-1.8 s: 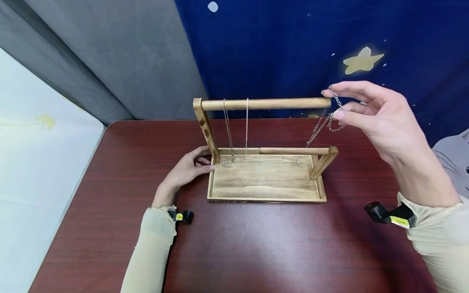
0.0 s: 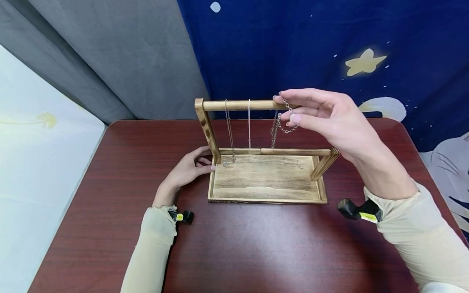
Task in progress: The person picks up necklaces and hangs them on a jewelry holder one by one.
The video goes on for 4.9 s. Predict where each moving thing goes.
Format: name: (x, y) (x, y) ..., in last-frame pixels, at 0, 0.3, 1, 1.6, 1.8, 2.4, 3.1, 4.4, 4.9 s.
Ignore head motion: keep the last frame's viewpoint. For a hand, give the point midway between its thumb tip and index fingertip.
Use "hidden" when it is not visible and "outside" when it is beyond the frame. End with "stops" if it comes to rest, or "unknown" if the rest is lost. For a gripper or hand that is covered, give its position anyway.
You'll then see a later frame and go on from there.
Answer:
thick silver link chain necklace: (280, 123) (272, 124) (264, 127) (259, 129) stops
right hand: (282, 105) (275, 105) (267, 113) (264, 122) (264, 124) (272, 128) (282, 131) (296, 150) (292, 165)

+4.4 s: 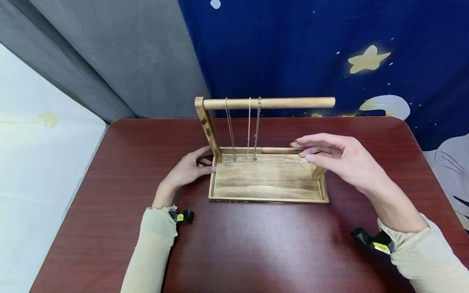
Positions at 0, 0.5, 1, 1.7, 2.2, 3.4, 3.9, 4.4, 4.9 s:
right hand: (298, 150) (294, 165) (285, 170) (276, 171) (275, 168) (271, 163) (270, 164) (270, 164) (269, 168)

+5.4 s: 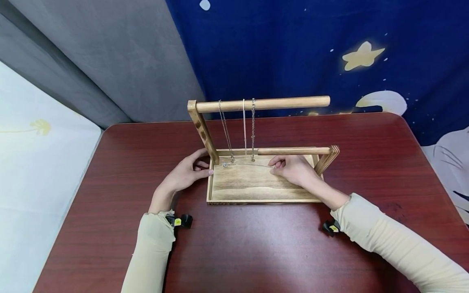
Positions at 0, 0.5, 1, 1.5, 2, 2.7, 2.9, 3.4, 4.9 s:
thin silver pendant necklace: (260, 166) (260, 167) (260, 168) (260, 169) (259, 169) (260, 170) (262, 171) (264, 175) (272, 183)
right hand: (267, 170) (269, 170) (270, 170) (267, 170) (264, 168) (264, 169) (265, 171) (266, 177) (272, 178)

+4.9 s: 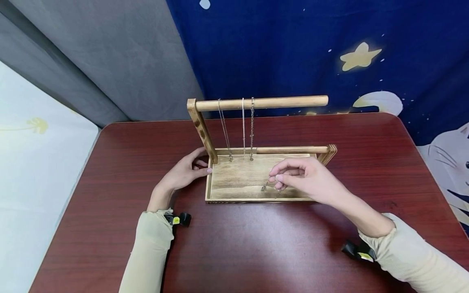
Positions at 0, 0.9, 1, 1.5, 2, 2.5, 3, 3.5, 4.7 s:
thin silver pendant necklace: (270, 181) (279, 176) (282, 174) (297, 168) (308, 168) (319, 170) (334, 171) (343, 166) (349, 143)
right hand: (271, 177) (280, 172) (283, 170) (298, 167) (309, 165) (323, 161) (338, 161) (349, 157) (361, 132)

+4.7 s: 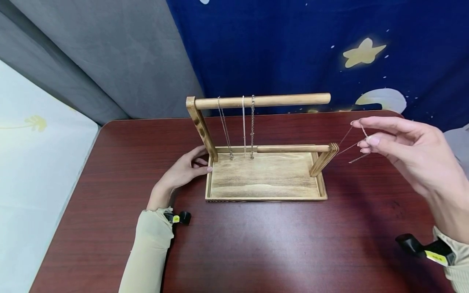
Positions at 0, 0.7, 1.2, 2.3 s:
thin silver pendant necklace: (352, 142) (348, 130) (341, 124) (325, 116)
right hand: (364, 131) (360, 117) (355, 110) (334, 96)

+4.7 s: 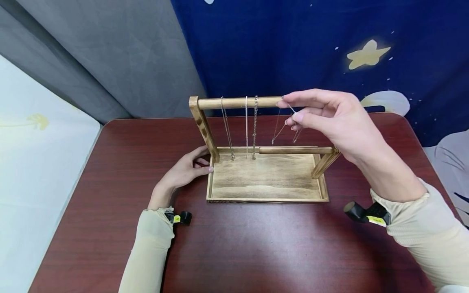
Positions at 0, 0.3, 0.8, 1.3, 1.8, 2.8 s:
right hand: (285, 108) (283, 113) (281, 120) (279, 122) (281, 129) (305, 132)

